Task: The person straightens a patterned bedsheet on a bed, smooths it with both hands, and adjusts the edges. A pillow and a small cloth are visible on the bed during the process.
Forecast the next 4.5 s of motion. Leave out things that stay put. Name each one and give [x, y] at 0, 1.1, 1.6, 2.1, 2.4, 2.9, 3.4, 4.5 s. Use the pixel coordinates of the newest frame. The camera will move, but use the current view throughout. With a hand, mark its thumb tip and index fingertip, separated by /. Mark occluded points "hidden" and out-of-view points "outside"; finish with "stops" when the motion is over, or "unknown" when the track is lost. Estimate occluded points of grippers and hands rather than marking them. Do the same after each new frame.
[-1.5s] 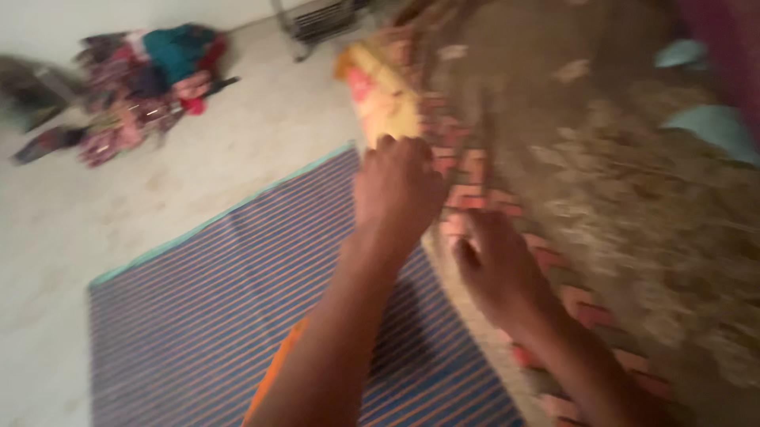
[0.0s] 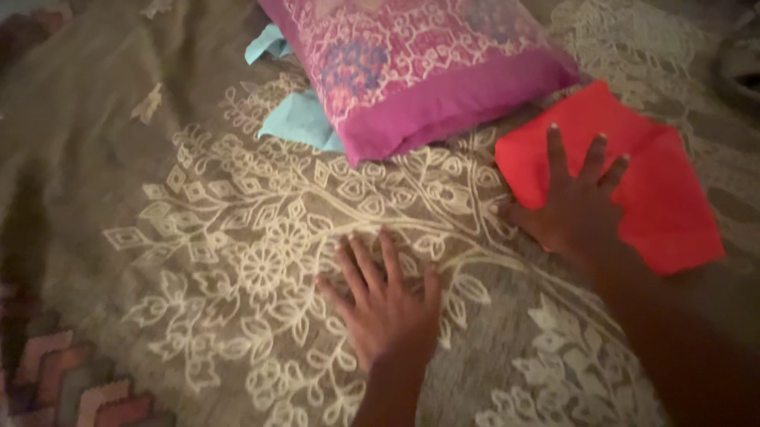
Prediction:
small red cloth: [617, 178] [454, 193] [447, 191] [491, 192] [480, 201] [430, 187] [380, 285] outside
left hand: [430, 268]/[377, 228] [441, 271]/[389, 245] [444, 276]/[386, 253] [409, 269]/[396, 260] [401, 273]/[392, 263] [444, 250]/[384, 214] [405, 339]/[391, 301] [205, 327]/[182, 319]
right hand: [497, 212]/[557, 127] [446, 150]/[437, 128] [451, 150]/[503, 75] [520, 141]/[558, 74] [504, 155]/[540, 117] [444, 221]/[443, 191] [387, 317]/[397, 287] [206, 364]/[201, 371]

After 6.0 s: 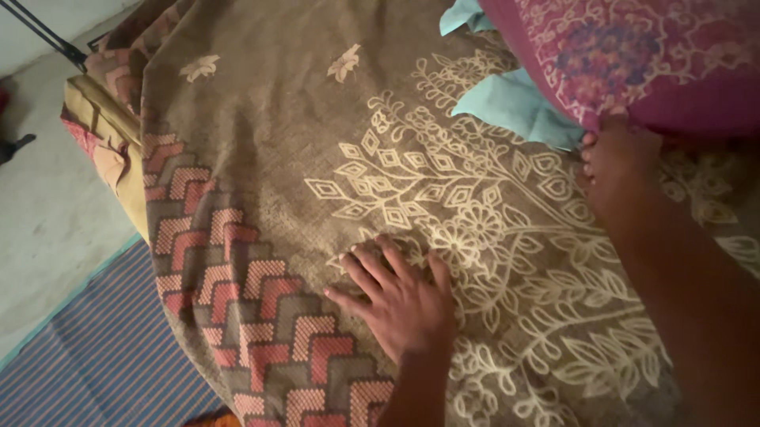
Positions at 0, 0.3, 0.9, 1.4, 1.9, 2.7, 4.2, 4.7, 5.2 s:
pink patterned pillow: [647, 53] [701, 55] [728, 235] [622, 311] [621, 289] [526, 325] outside stops
left hand: [430, 255]/[375, 235] [430, 252]/[375, 233] [412, 216]/[399, 209] [457, 257]/[458, 275] [481, 228]/[416, 265] [402, 235]/[356, 250] outside outside outside
right hand: [615, 108]/[594, 139] [654, 80]/[638, 102] [642, 385]/outside [703, 371]/[694, 398] [740, 222]/[731, 246] [647, 257]/[651, 278] outside outside outside

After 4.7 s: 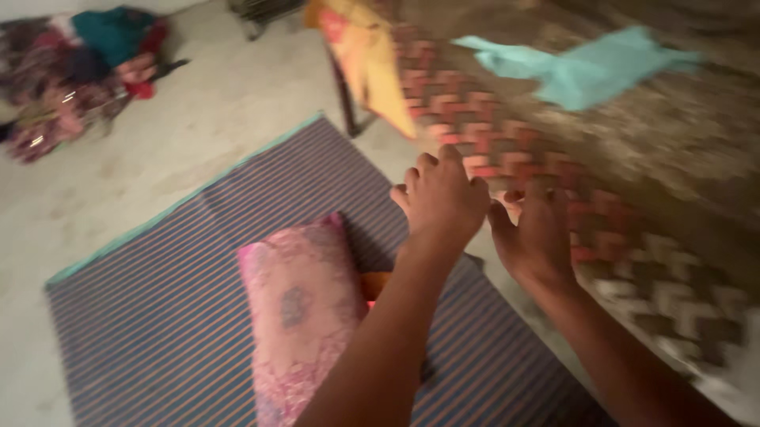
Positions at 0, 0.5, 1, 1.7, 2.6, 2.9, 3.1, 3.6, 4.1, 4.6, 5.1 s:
brown patterned bedsheet: [641, 142] [641, 142] [641, 142] outside outside outside outside outside outside outside outside
left hand: [473, 187]/[453, 165] [712, 288]/[708, 265] outside outside outside outside unknown
right hand: [488, 205]/[511, 192] [694, 296]/[719, 292] outside outside outside outside outside outside outside unknown

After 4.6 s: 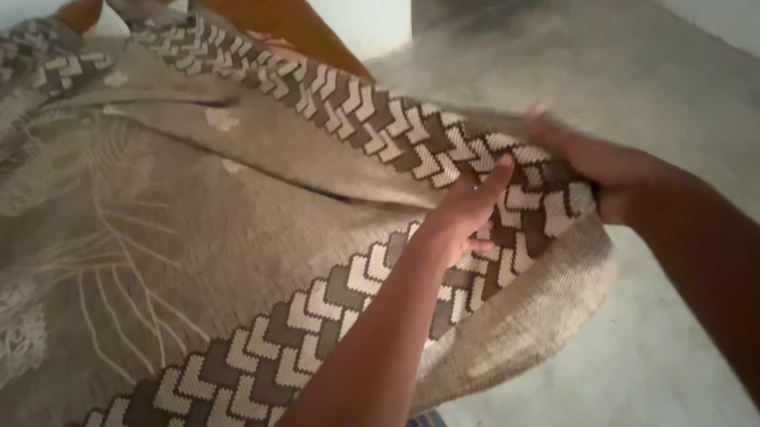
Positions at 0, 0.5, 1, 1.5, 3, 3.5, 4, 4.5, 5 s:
brown patterned bedsheet: [220, 225] [194, 206] [224, 218] [219, 209] [184, 238] [188, 251] [175, 252] [160, 265] [163, 260]
left hand: [504, 159]/[470, 177] [316, 105]/[291, 124] [408, 136]/[387, 145] [430, 176]/[405, 170] [395, 161]/[377, 168] [398, 138]/[366, 162] [364, 139]/[355, 137] [349, 122]/[365, 135] [396, 130]/[404, 161]
right hand: [536, 142]/[522, 177] [520, 131]/[503, 143] [572, 222]/[575, 244] [558, 249]/[582, 230] [413, 186]/[435, 184] [418, 163]/[424, 178] [424, 124]/[423, 173] [344, 95]/[333, 135] [353, 92]/[345, 136]

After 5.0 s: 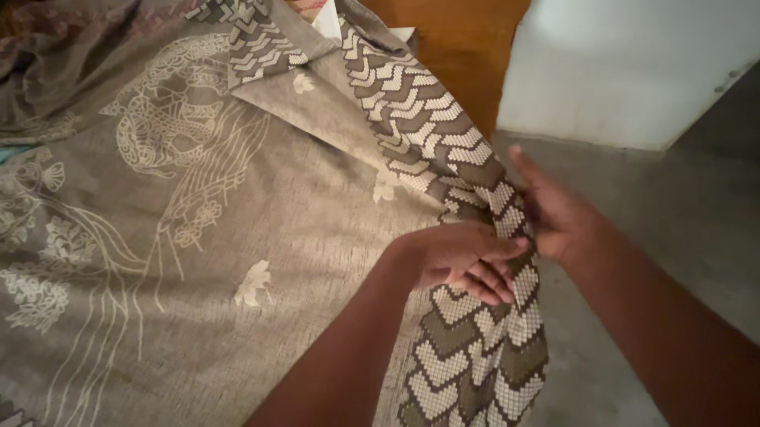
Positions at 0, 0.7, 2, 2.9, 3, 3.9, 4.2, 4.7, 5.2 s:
brown patterned bedsheet: [226, 225] [240, 216] [249, 187] [219, 205] [222, 203] [202, 232] [227, 226] [244, 192] [238, 202]
left hand: [526, 242]/[515, 271] [442, 167]/[452, 178] [537, 172]/[507, 162] [490, 143]/[461, 117] [485, 154]/[480, 147] [493, 173]/[501, 166] [400, 109]/[362, 77] [459, 108]/[455, 109] [483, 110]/[486, 118]
right hand: [516, 155]/[477, 192] [582, 149]/[587, 135] [558, 133]/[527, 171] [527, 122]/[517, 131] [515, 108]/[504, 129] [459, 110]/[453, 106] [485, 81]/[486, 72] [488, 69]/[464, 117] [486, 106]/[481, 118]

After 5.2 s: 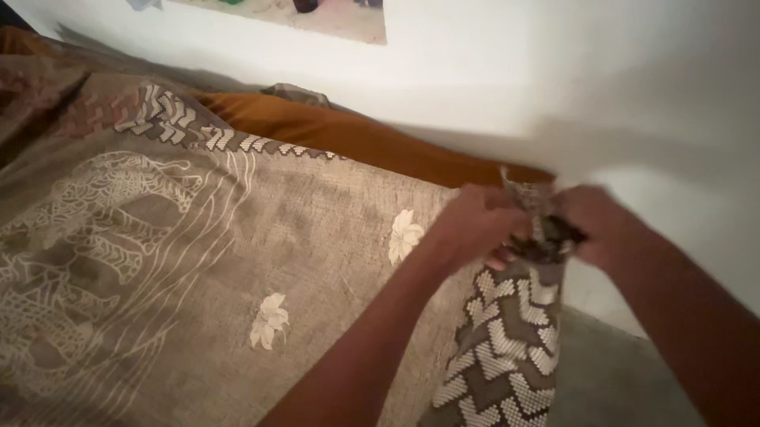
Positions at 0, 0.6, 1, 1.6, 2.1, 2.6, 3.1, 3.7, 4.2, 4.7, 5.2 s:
brown patterned bedsheet: [226, 261] [238, 267] [220, 268] [224, 266] [237, 274] [224, 284] [228, 268] [228, 277] [214, 284] [194, 279] [170, 301]
left hand: [522, 225]/[525, 234] [460, 142]/[462, 149] [487, 140]/[485, 124] [469, 228]/[448, 178] [449, 254]/[453, 225] [449, 227]/[432, 195] [463, 227]/[454, 226] [454, 229]/[453, 225] [447, 211]/[455, 208] [349, 215]/[336, 209] [321, 208]/[316, 195]
right hand: [542, 198]/[532, 209] [585, 165]/[582, 171] [494, 189]/[506, 192] [489, 227]/[499, 187] [447, 239]/[469, 213] [471, 225]/[493, 248] [477, 239]/[477, 222] [492, 228]/[499, 239] [446, 235]/[447, 218] [408, 208]/[432, 192] [419, 215]/[446, 206]

